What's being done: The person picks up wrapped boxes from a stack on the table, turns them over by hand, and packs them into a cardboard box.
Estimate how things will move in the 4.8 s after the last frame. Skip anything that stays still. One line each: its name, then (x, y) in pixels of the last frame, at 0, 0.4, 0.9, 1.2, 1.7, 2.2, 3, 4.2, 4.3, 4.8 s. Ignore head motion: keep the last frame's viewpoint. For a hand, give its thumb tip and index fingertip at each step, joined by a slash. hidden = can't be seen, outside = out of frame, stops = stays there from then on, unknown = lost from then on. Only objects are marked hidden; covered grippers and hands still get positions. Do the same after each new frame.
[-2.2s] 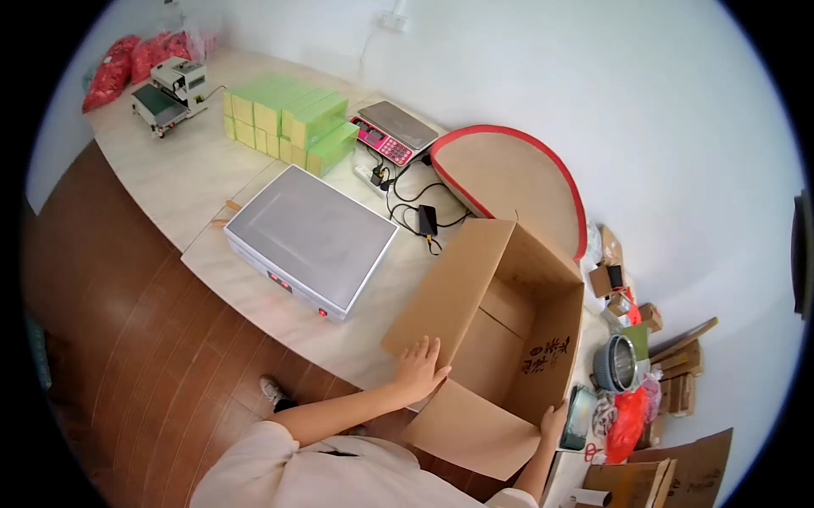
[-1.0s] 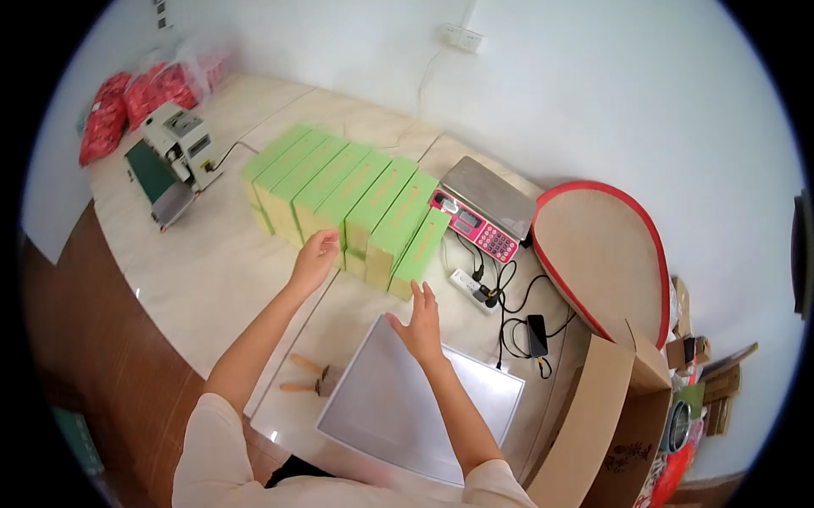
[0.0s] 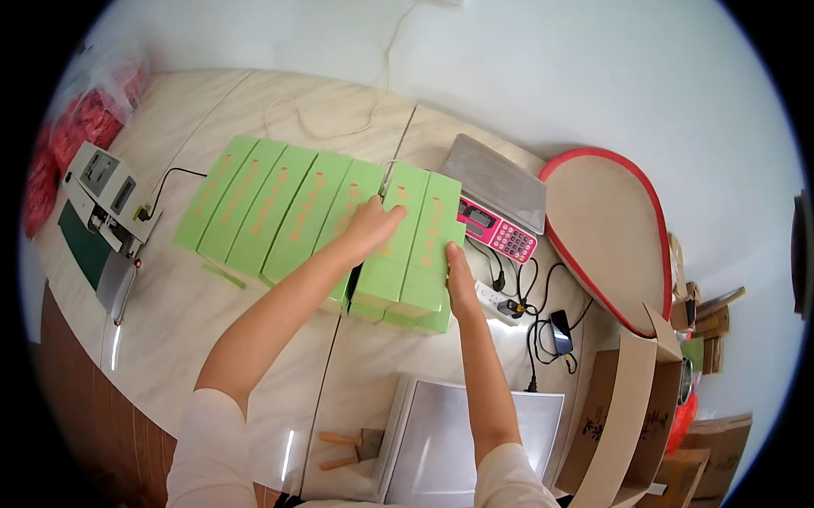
green wrapped tea box: (392, 237) (404, 242) (482, 454) (494, 499) (496, 502) (496, 500) (498, 500) (484, 506) (503, 503) (530, 495)
green wrapped tea box: (430, 248) (442, 250) (515, 408) (509, 467) (510, 474) (506, 465) (507, 465) (489, 469) (509, 466) (541, 461)
left hand: (404, 212)/(387, 208) (410, 241)/(392, 229) (520, 482)/(474, 456) outside/(487, 492) outside/(387, 504) (442, 473)/(435, 451) (445, 473)/(438, 456) (420, 496)/(405, 472) (454, 493)/(430, 465) (501, 470)/(483, 449)
right hand: (454, 243)/(446, 242) (468, 246)/(442, 239) (555, 426)/(520, 388) (539, 482)/(506, 460) (597, 431)/(573, 420) (557, 472)/(554, 449) (559, 470)/(554, 450) (547, 459)/(536, 439) (557, 457)/(546, 440) (585, 462)/(580, 448)

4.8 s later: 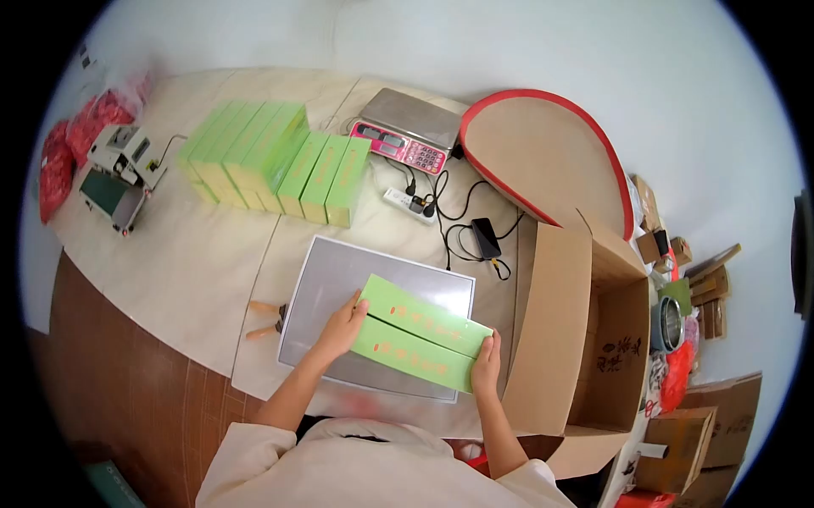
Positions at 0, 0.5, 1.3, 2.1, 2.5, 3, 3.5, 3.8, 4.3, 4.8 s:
green wrapped tea box: (412, 357) (369, 348) (386, 336) (397, 332) (397, 328) (396, 326) (397, 326) (394, 318) (378, 341) (361, 353)
green wrapped tea box: (425, 317) (378, 310) (432, 326) (445, 335) (444, 330) (442, 327) (443, 328) (444, 323) (450, 330) (378, 317)
left hand: (364, 301)/(361, 294) (298, 303)/(302, 293) (395, 353)/(355, 311) (383, 272)/(384, 248) (396, 260)/(404, 267) (394, 256)/(403, 263) (396, 256)/(407, 265) (375, 255)/(392, 261) (348, 341)/(322, 314) (395, 381)/(332, 358)
right hand: (490, 337)/(491, 328) (439, 322)/(456, 309) (426, 320)/(435, 299) (473, 294)/(473, 274) (465, 280)/(454, 280) (468, 277)/(455, 273) (470, 277)/(454, 275) (478, 284)/(458, 279) (419, 314)/(405, 303) (390, 303)/(370, 292)

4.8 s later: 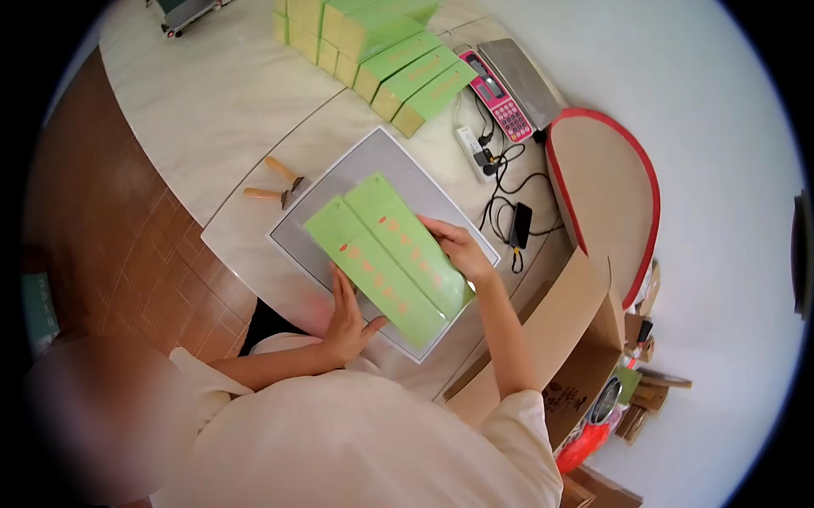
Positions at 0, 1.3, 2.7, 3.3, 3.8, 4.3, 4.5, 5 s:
green wrapped tea box: (374, 274) (426, 307) (398, 278) (372, 255) (392, 264) (442, 246) (434, 231) (434, 231)
green wrapped tea box: (411, 246) (455, 273) (439, 254) (411, 227) (448, 255) (489, 270) (482, 262) (482, 262)
left hand: (388, 319)/(339, 265) (384, 214)/(389, 230) (402, 187)/(398, 193) (295, 200)/(301, 186) (399, 256)/(383, 205) (405, 285)/(410, 211) (365, 263)/(381, 218) (328, 266)/(352, 249)
right hand: (430, 239)/(415, 216) (533, 315)/(528, 292) (480, 314)/(481, 305) (446, 182)/(447, 177) (472, 231)/(484, 196) (490, 350)/(510, 289) (507, 337)/(505, 288) (493, 341)/(478, 309)

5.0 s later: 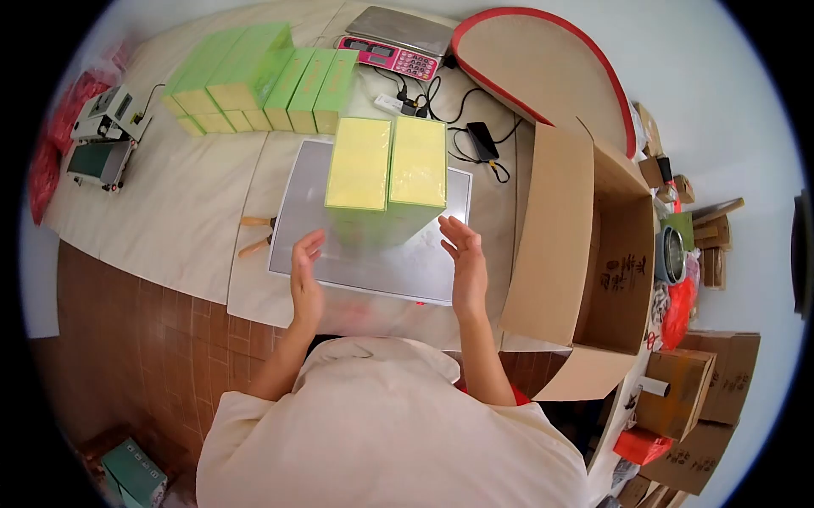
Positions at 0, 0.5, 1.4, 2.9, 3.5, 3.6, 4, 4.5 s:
green wrapped tea box: (359, 178) (359, 178) (359, 178) (334, 294) (213, 285) (195, 276) (183, 279) (218, 267)
green wrapped tea box: (417, 175) (417, 175) (417, 175) (423, 299) (374, 329) (364, 320) (341, 280) (384, 343)
left hand: (297, 253)/(318, 234) (303, 240)/(322, 224) (285, 201)/(309, 189) (321, 253)/(355, 260) (177, 269)/(214, 252) (163, 266)/(198, 249) (155, 273)/(185, 252) (179, 256)/(206, 240)
right hand: (477, 235)/(452, 219) (485, 236)/(452, 229) (468, 205)/(440, 202) (462, 279)/(439, 272) (397, 320)/(395, 281) (392, 308)/(385, 267) (362, 262)/(356, 219) (428, 301)/(401, 291)

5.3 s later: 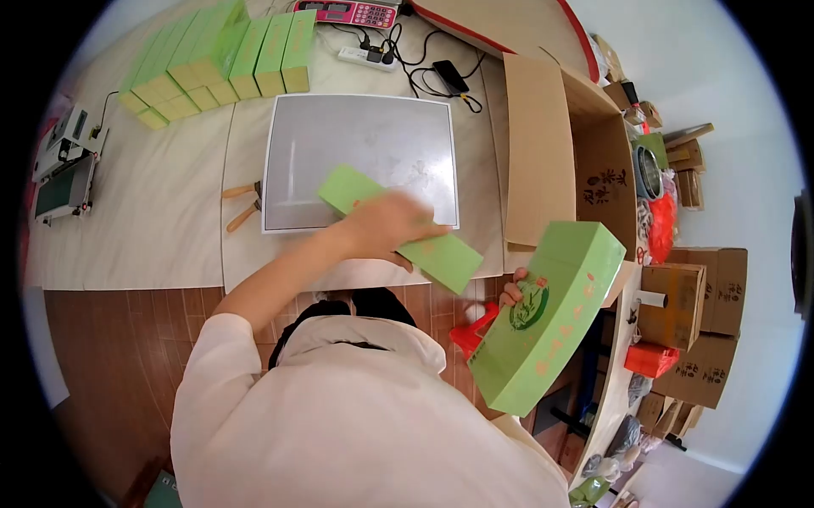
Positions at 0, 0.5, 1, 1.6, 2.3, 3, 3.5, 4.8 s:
green wrapped tea box: (401, 229) (377, 213) (272, 151) (184, 251) (256, 198) (322, 238) (294, 207) (295, 273)
green wrapped tea box: (548, 316) (525, 313) (501, 313) (381, 218) (432, 255) (482, 272) (481, 280) (417, 172)
left hand: (405, 270)/(446, 231) (380, 253)/(420, 216) (236, 154)/(244, 123) (141, 278)/(160, 244) (199, 247)/(200, 194) (334, 281)/(360, 239) (307, 242)/(319, 185) (279, 296)/(253, 253)
right hand: (530, 284)/(504, 278) (517, 281)/(495, 275) (506, 290)/(472, 280) (391, 214)/(370, 201) (433, 228)/(402, 224) (492, 249)/(461, 232) (488, 256)/(460, 241) (431, 157)/(399, 152)

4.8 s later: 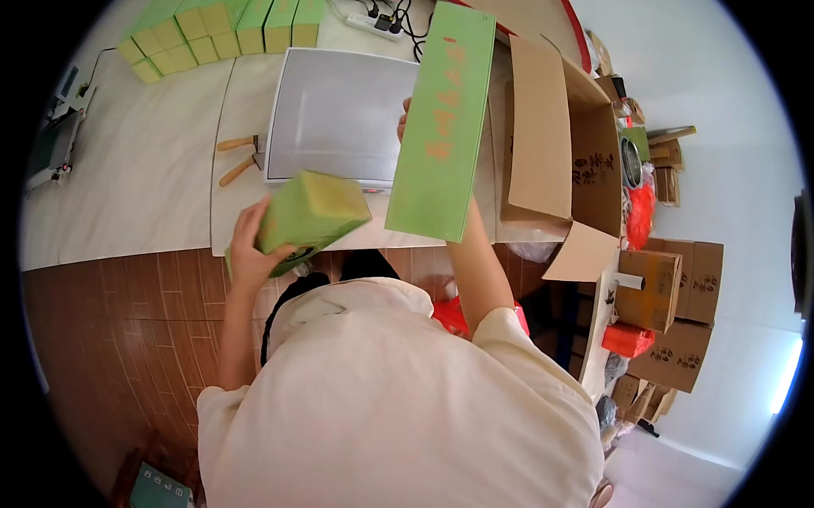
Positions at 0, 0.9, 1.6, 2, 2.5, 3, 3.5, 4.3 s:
green wrapped tea box: (303, 222) (326, 225) (334, 222) stops
green wrapped tea box: (443, 123) (226, 118) (308, 78) (455, 90) (456, 105) (403, 137) (392, 125) (363, 71)
left hand: (290, 242)/(261, 196) (351, 251)/(358, 210) (351, 256)/(360, 214) (353, 254)/(362, 214) (367, 241)/(367, 200) (362, 219)/(361, 206) (345, 220)/(346, 211) (341, 228)/(342, 218)
right hand: (455, 112)/(426, 103) (204, 137)/(187, 110) (333, 36)/(324, 29) (449, 78)/(427, 70) (484, 85)/(458, 80) (399, 105)/(379, 99) (408, 163)/(397, 109) (362, 97)/(354, 56)

